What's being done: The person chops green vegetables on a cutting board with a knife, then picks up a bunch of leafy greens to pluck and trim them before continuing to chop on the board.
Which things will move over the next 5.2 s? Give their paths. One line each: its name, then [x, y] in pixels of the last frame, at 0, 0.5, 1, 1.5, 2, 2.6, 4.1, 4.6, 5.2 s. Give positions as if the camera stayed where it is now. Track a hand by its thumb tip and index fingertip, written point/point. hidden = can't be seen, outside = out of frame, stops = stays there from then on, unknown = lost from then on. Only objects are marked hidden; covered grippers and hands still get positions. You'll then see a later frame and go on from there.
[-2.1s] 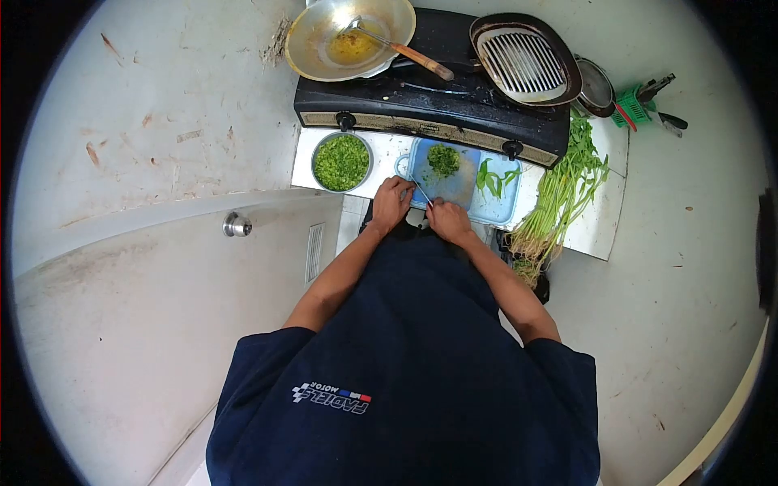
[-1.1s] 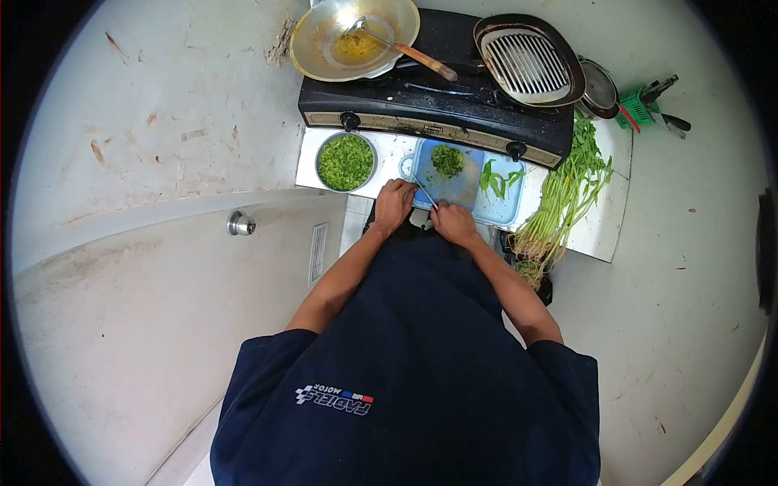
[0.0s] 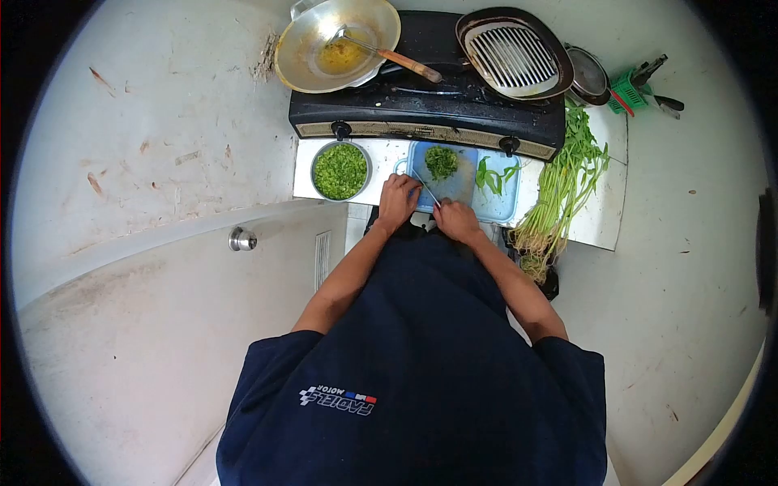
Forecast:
red-handled kitchen knife: [433, 197] [432, 193] [431, 197] [434, 194] [432, 198] [431, 198] [443, 183] [453, 184] [443, 194]
left hand: [418, 189]/[419, 186] [416, 188]/[419, 184] [419, 189]/[404, 179] [420, 188]/[402, 182] [418, 189]/[402, 182] [418, 189]/[403, 181] [419, 181]/[422, 165] [436, 184]/[442, 163] [427, 187]/[434, 165]
right hand: [435, 206]/[446, 210] [435, 206]/[447, 207] [434, 209]/[446, 211] [437, 206]/[449, 210] [434, 209]/[446, 210] [434, 208]/[445, 209] [447, 195]/[460, 194] [458, 196]/[469, 190] [447, 206]/[460, 204]

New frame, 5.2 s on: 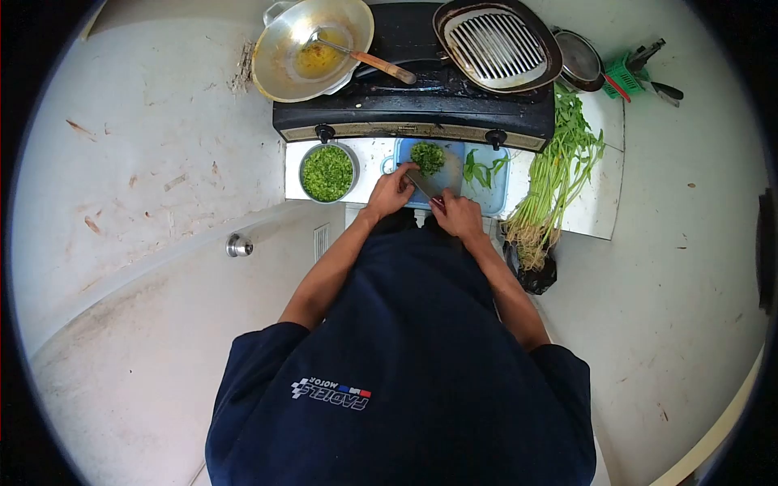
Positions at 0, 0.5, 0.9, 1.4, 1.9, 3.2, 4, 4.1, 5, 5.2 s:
red-handled kitchen knife: [429, 192] [437, 183] [468, 208] [473, 237] [517, 256] [522, 250] [567, 176] [563, 173] [513, 158] [519, 153]
small bunch of green leaves: [497, 165] [497, 165] [497, 165] [497, 165] hidden [498, 180] [530, 191] [526, 190] [477, 187] [480, 180]
left hand: [412, 186]/[418, 164] [412, 157]/[418, 144] [439, 162]/[445, 157] [486, 169]/[497, 164] [506, 180]/[511, 165] [492, 181]/[501, 181] [539, 185]/[542, 167] [534, 185]/[536, 167] [475, 183]/[472, 166] [475, 170]/[474, 154]
right hand: [433, 204]/[446, 200] [437, 198]/[449, 198] [461, 220]/[469, 229] [466, 245]/[469, 255] [511, 260]/[512, 267] [518, 251]/[518, 254] [549, 191]/[544, 184] [545, 190]/[540, 181] [492, 182]/[489, 165] [489, 175]/[493, 153]

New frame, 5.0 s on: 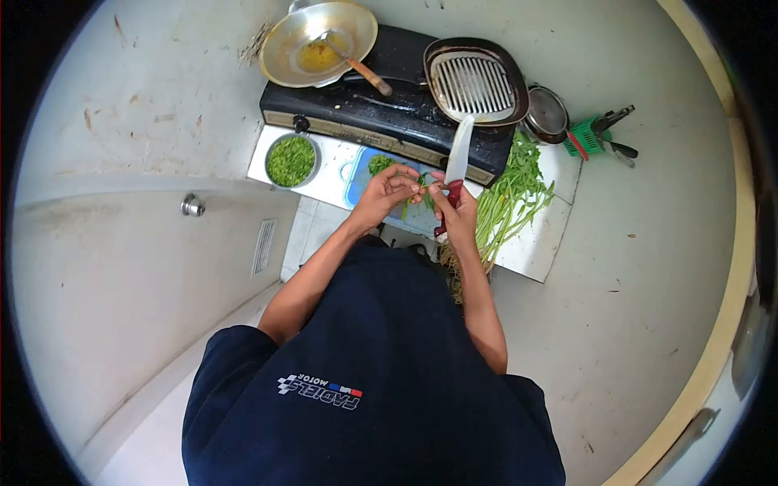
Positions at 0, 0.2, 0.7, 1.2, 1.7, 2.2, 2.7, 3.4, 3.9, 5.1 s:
red-handled kitchen knife: [456, 174] [462, 169] [440, 158] [439, 162] [436, 162] [438, 163] [439, 166] [412, 164] [393, 186] [372, 207]
small bunch of green leaves: [418, 194] [421, 187] [396, 174] [395, 179] [394, 176] [399, 170] [403, 172] [383, 181] [353, 181] [355, 186]
left hand: [416, 188]/[417, 174] [418, 176]/[422, 163] [394, 167]/[399, 159] [395, 171]/[400, 168] [392, 168]/[397, 166] [388, 165]/[395, 163] [391, 169]/[399, 167] [377, 182]/[380, 184] [351, 181]/[353, 181] [351, 191]/[355, 186]
right hand: [432, 189]/[433, 177] [430, 182]/[439, 166] [408, 166]/[418, 157] [407, 171]/[418, 162] [406, 169]/[417, 161] [408, 171]/[418, 164] [410, 175]/[419, 168] [390, 180]/[398, 173] [386, 196]/[390, 198] [371, 217]/[383, 219]

